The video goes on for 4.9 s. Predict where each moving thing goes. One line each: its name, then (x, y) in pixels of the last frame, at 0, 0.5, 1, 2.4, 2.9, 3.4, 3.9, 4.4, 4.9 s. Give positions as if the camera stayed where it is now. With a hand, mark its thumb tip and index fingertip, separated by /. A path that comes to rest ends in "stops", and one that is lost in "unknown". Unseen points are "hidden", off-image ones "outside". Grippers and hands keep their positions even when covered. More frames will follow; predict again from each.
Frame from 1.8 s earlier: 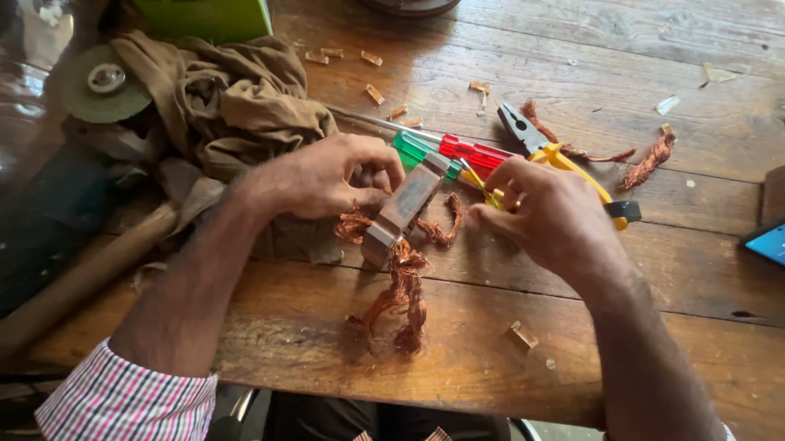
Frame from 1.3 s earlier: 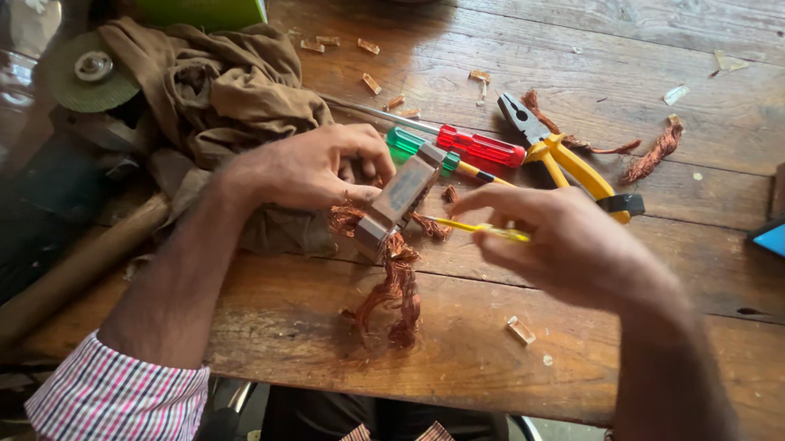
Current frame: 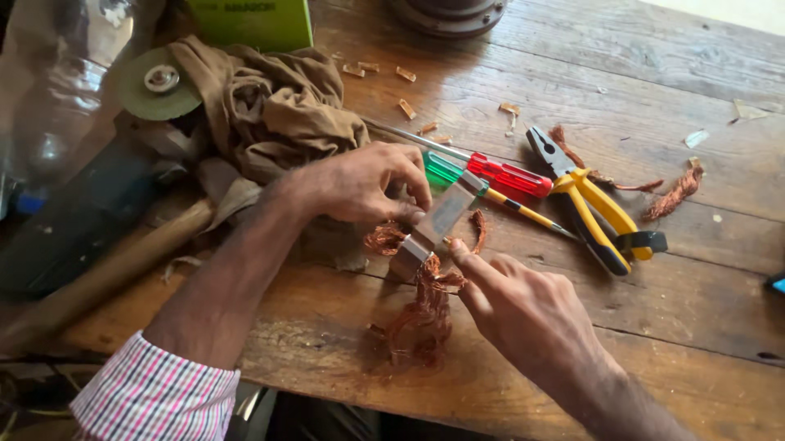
small yellow screwdriver: (451, 244) (466, 256) (456, 250) (531, 243) (531, 243) (531, 243) (531, 243) (553, 215) (460, 235)
right hand: (464, 291)/(455, 245) (470, 272)/(460, 241) (463, 278)/(450, 243) (530, 238)/(535, 222) outside outside (550, 257)/(548, 230) (542, 229)/(534, 208) (471, 254)/(459, 232)

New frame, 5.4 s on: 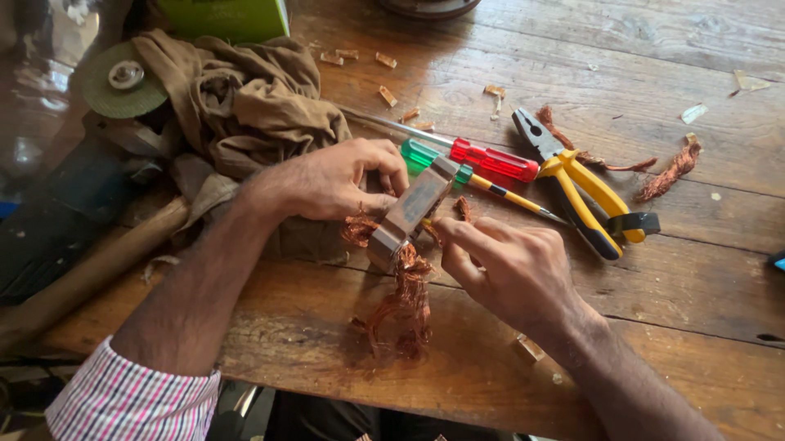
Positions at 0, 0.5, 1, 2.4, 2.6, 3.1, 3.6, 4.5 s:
small yellow screwdriver: (434, 229) (434, 229) hidden (460, 238) (455, 237) (453, 232) (441, 235) (449, 225)
left hand: (394, 211)/(401, 203) (396, 210)/(400, 202) (396, 211)/(404, 199) (408, 215)/(401, 202) (409, 219)/(399, 205) (405, 212)/(401, 203) (407, 213)/(400, 205) (409, 225)/(400, 204)
right hand: (449, 246)/(435, 224) (446, 252)/(433, 231) (444, 261)/(427, 228) (460, 253)/(449, 224) (458, 253)/(447, 227) (460, 252)/(450, 224) (454, 259)/(442, 232) (459, 250)/(449, 221)

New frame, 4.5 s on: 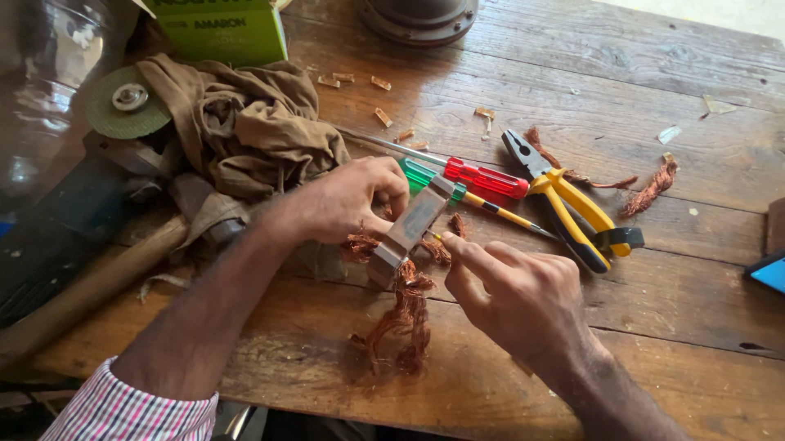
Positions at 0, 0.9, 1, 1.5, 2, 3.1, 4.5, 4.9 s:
small yellow screwdriver: (445, 243) (481, 245) (471, 254) (455, 260) (459, 266) (442, 279) (464, 278) (449, 266)
left hand: (405, 242)/(395, 221) (403, 234)/(398, 221) (400, 234)/(396, 220) (405, 242)/(409, 216) (407, 251)/(414, 235) (390, 230)/(395, 224) (391, 232)/(419, 212) (401, 241)/(440, 180)
right hand: (455, 267)/(445, 238) (467, 254)/(467, 224) (451, 256)/(457, 223) (428, 260)/(427, 229) (424, 262)/(424, 228) (436, 283)/(417, 251) (434, 268)/(420, 239) (432, 274)/(415, 239)

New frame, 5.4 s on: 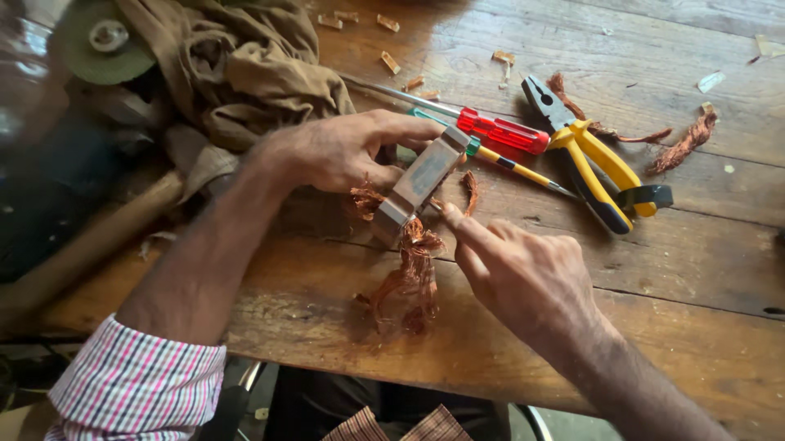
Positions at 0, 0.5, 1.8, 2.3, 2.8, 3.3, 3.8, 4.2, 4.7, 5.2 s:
small yellow screwdriver: (442, 208) (469, 200) (441, 206) (477, 237) (437, 211) (479, 230) (488, 227) (514, 200) (503, 219) (503, 219)
left hand: (406, 187)/(440, 127) (405, 188)/(438, 129) (403, 186)/(437, 128) (400, 182)/(441, 131) (401, 183)/(437, 130) (399, 180)/(435, 129) (406, 185)/(439, 128) (406, 191)/(447, 144) (410, 181)/(443, 135) (423, 214)/(441, 192)
right hand: (463, 248)/(447, 208) (472, 218)/(463, 191) (457, 237)/(436, 205) (460, 240)/(443, 211) (451, 241)/(435, 210) (458, 230)/(443, 201) (470, 221)/(464, 198) (492, 202)/(503, 192) (464, 223)/(472, 193) (460, 225)/(462, 207)

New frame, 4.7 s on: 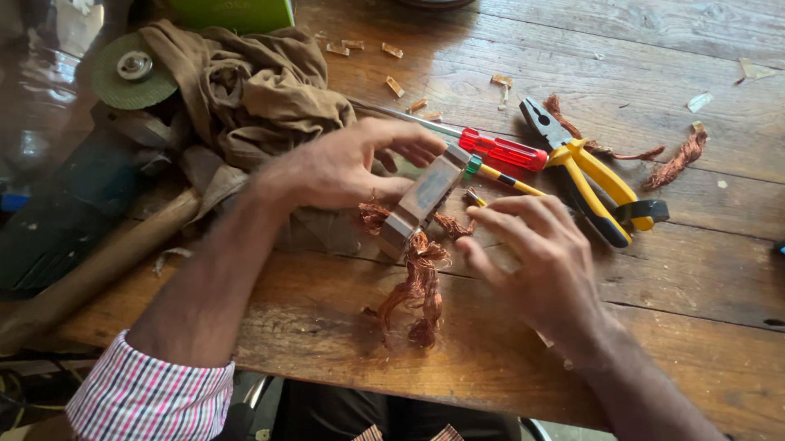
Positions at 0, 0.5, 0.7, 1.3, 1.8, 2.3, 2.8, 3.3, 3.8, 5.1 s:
left hand: (413, 199)/(444, 156) (426, 232)/(443, 210) (429, 236)/(447, 213) (435, 236)/(446, 217) (434, 234)/(447, 211) (439, 236)/(445, 219) (436, 233)/(443, 215) (437, 238)/(444, 216) (424, 216)/(430, 198) (395, 198)/(393, 194)
right hand: (467, 240)/(473, 211) (462, 242)/(463, 224) (454, 238)/(454, 218) (460, 234)/(457, 202) (449, 237)/(453, 197) (470, 232)/(476, 223) (468, 231)/(475, 205) (462, 224)/(472, 212) (444, 236)/(449, 215) (438, 235)/(437, 218)

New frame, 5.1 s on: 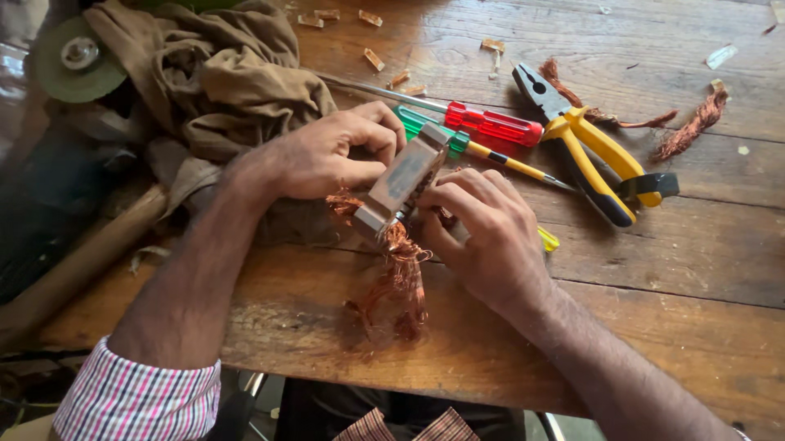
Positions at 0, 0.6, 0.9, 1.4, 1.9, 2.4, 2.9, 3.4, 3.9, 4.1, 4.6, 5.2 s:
small yellow screwdriver: (542, 236) (542, 236) (542, 236) (542, 236) (542, 236) (542, 236) (542, 236) (475, 240) (516, 180) (489, 208) (448, 219) hidden
metal stator core with copper windings: (402, 183) (405, 182) (412, 184) (419, 181) (422, 191) (411, 185) (408, 183) (409, 181) stops
left hand: (383, 180)/(381, 176) (394, 186)/(379, 177) (397, 186)/(382, 178) (398, 181)/(418, 152) (399, 192)/(427, 163) (399, 182)/(425, 149) (386, 185)/(394, 173) (385, 181)/(389, 177) (393, 183)/(422, 143) (401, 184)/(436, 140) (400, 190)/(438, 144) (397, 185)/(434, 138)
right hand: (427, 218)/(424, 200) (430, 224)/(427, 204) (436, 238)/(424, 212) (435, 204)/(455, 150) (436, 208)/(427, 167) (475, 207)/(490, 196) (442, 225)/(467, 231) (453, 244)/(464, 233) (512, 202)/(504, 170) (489, 219)/(466, 189) (445, 228)/(427, 191) (442, 231)/(422, 207)

